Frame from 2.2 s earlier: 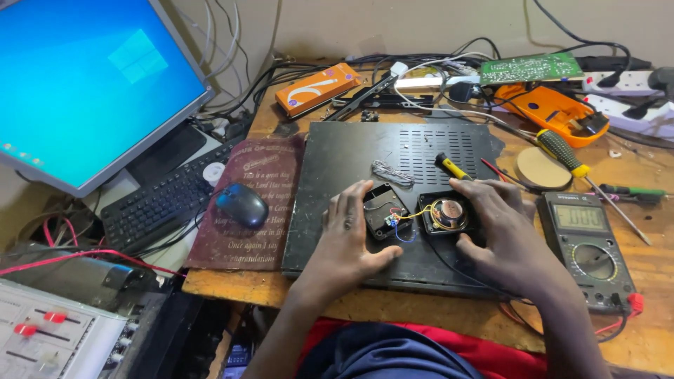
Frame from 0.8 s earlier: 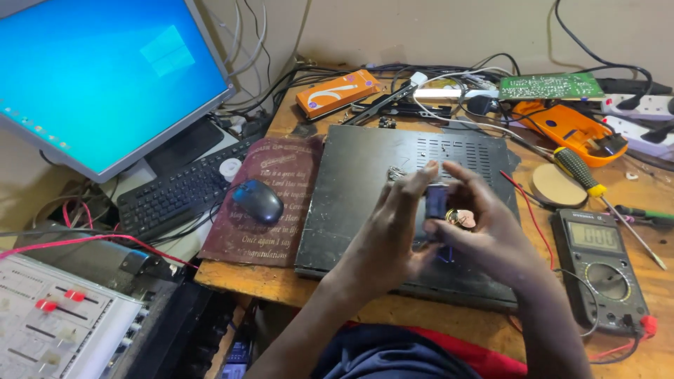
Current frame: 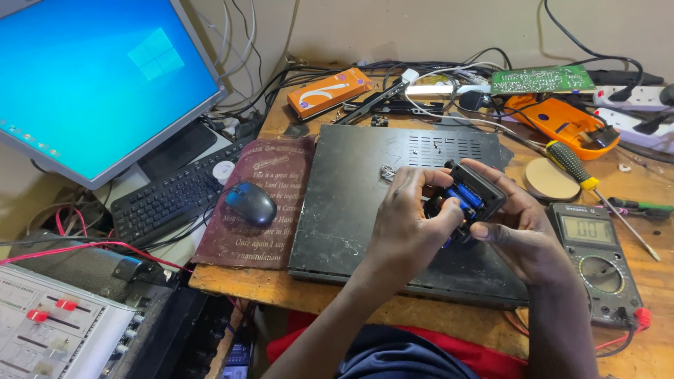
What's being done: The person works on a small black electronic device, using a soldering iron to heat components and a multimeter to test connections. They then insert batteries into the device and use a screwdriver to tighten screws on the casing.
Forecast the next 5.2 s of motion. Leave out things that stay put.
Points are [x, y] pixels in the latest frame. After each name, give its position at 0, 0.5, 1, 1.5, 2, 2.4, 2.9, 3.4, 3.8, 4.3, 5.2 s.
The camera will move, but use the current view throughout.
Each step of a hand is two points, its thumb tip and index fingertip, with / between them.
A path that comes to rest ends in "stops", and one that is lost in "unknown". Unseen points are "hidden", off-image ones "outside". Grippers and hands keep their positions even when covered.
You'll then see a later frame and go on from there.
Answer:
blue battery: [468, 196] [453, 194] [371, 205] stops
blue battery: [458, 202] [450, 205] [457, 197] [453, 198] [453, 200] [457, 198] [449, 200] [433, 202] [360, 192] stops
red battery: hidden [446, 213] [449, 208] [445, 209] [444, 210] [448, 207] [441, 207] [446, 209] [451, 201] [459, 201] [380, 194]
left hand: [452, 203]/[449, 186] [439, 197]/[435, 176] [360, 214]/[359, 201] [360, 219]/[354, 199] [414, 208]/[420, 192] [442, 210]/[432, 191] [457, 223]/[440, 181] [427, 225]/[442, 195] [370, 195]/[361, 182] [457, 221]/[447, 189] [372, 180]/[366, 175]
right hand: [474, 230]/[463, 164] [466, 230]/[456, 167] [465, 227]/[458, 164] [461, 228]/[454, 163] [466, 235]/[454, 165] [469, 233]/[460, 163] [466, 232]/[457, 166] [456, 227]/[459, 163] [467, 223]/[467, 159] [479, 228]/[482, 159] [471, 226]/[482, 158]

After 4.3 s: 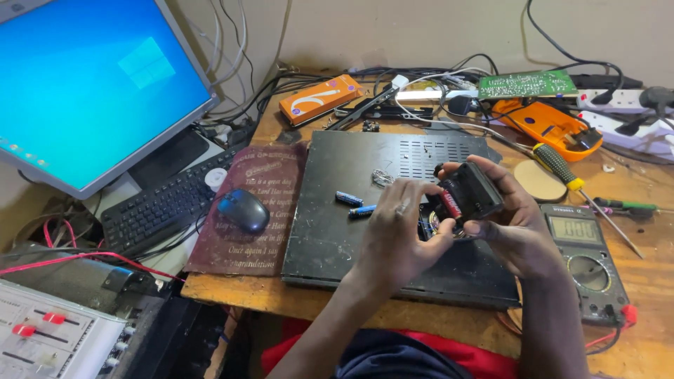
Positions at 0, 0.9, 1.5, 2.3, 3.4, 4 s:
black device case with battery compartment: [468, 194] [463, 197] [438, 202] [421, 182] [442, 196] [455, 203]
black case half with speaker: [439, 223] [439, 223] [439, 223] [439, 223] [490, 210] [485, 206]
red battery: [450, 203] [372, 198] [336, 195] [340, 203] stops
left hand: [448, 223]/[438, 191] [365, 184]/[358, 179] [345, 196]/[337, 185] [428, 207]/[422, 160] [442, 209]/[439, 173] [463, 235]/[450, 172]
right hand: [469, 229]/[471, 162] [462, 227]/[471, 160] [429, 234]/[448, 170] [461, 249]/[468, 183] [495, 207]/[514, 153] [479, 208]/[506, 146]

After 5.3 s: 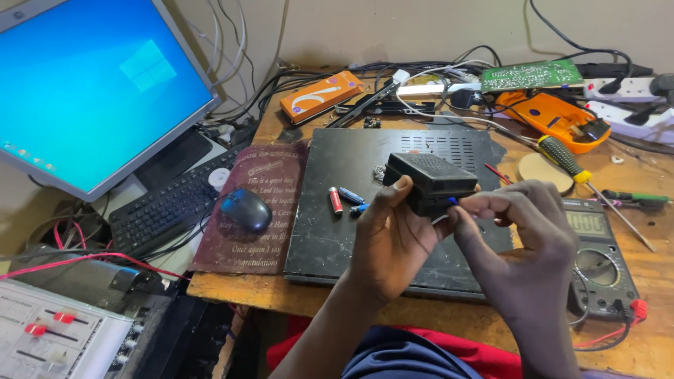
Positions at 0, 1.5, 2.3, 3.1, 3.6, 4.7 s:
black device case with battery compartment: [432, 194] [432, 197] [434, 200] [426, 193] [411, 212] [410, 224]
black case half with speaker: [432, 174] [430, 177] [433, 181] [425, 167] [413, 232] [410, 243]
left hand: [406, 181]/[443, 174] [425, 195]/[414, 156] [423, 185]/[445, 160] [418, 207]/[431, 159] [429, 259]/[400, 187] [409, 258]/[396, 200]
right hand: [459, 205]/[464, 207] [470, 216]/[474, 220] [472, 222]/[481, 179] [444, 219]/[459, 172] [428, 235]/[425, 219] [433, 138]/[436, 134]

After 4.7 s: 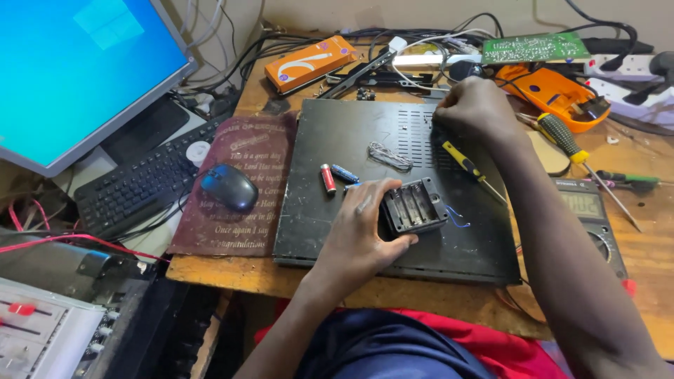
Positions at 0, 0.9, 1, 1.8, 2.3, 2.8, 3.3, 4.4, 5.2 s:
black device case with battery compartment: [414, 207] [417, 207] [417, 207] [416, 206] [415, 208] [415, 208] [422, 196] [424, 191] [425, 191]
black case half with speaker: [417, 228] [420, 228] [421, 229] [419, 228] [420, 230] [420, 230] [426, 217] [429, 213] [429, 213]
left hand: [411, 243]/[400, 181] [414, 239]/[406, 186] [414, 239]/[407, 187] [411, 243]/[405, 179] [412, 240]/[404, 187] [413, 239]/[406, 187] [417, 227]/[412, 175] [420, 222]/[414, 156] [417, 225]/[387, 141]
right hand: [436, 114]/[438, 109] [434, 184]/[433, 183] [439, 188]/[433, 183] [431, 123]/[433, 120] [461, 224]/[450, 213] [462, 225]/[446, 205] [454, 137]/[456, 140] [428, 174]/[423, 165] [422, 148]/[413, 144]

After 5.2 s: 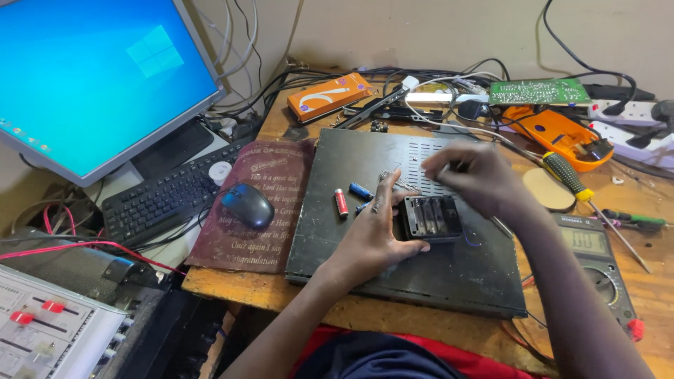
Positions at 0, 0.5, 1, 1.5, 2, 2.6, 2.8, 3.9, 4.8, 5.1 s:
black device case with battery compartment: [433, 217] [433, 216] [432, 215] [414, 217] [407, 221] [431, 220] [434, 218] [464, 223] stops
small yellow and black screwdriver: [467, 188] [467, 188] [467, 188] [467, 188] [467, 188] [467, 188] [467, 188] [504, 157] [513, 150] [518, 145]
left hand: [424, 249]/[398, 169] [422, 248]/[398, 170] [422, 249]/[397, 171] [425, 249]/[398, 170] [423, 247]/[399, 168] [426, 251]/[402, 171] [430, 249]/[411, 174] [447, 207]/[460, 147] [478, 196]/[470, 165] [470, 181]/[474, 175]
right hand: [431, 177]/[423, 173] [441, 152]/[439, 148] [437, 171]/[436, 168] [420, 234]/[417, 205] [427, 229]/[417, 206] [437, 203]/[428, 183] [479, 187]/[480, 172] [464, 176]/[483, 171] [456, 152]/[481, 131] [467, 161]/[481, 126]

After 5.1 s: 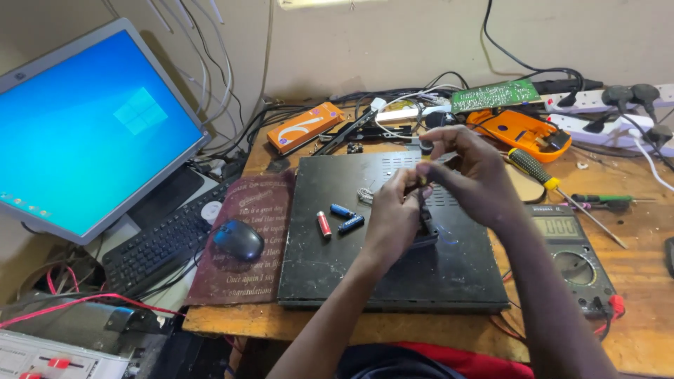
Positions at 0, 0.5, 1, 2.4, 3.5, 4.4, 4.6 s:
small yellow and black screwdriver: [425, 159] [433, 170] [429, 169] [430, 171] [435, 177] [427, 174] [426, 172]
right hand: [417, 173]/[424, 141] [412, 167]/[440, 164] [423, 179]/[436, 174] [422, 180]/[437, 175] [412, 184]/[418, 162] [423, 179]/[422, 179] [429, 182]/[435, 178]

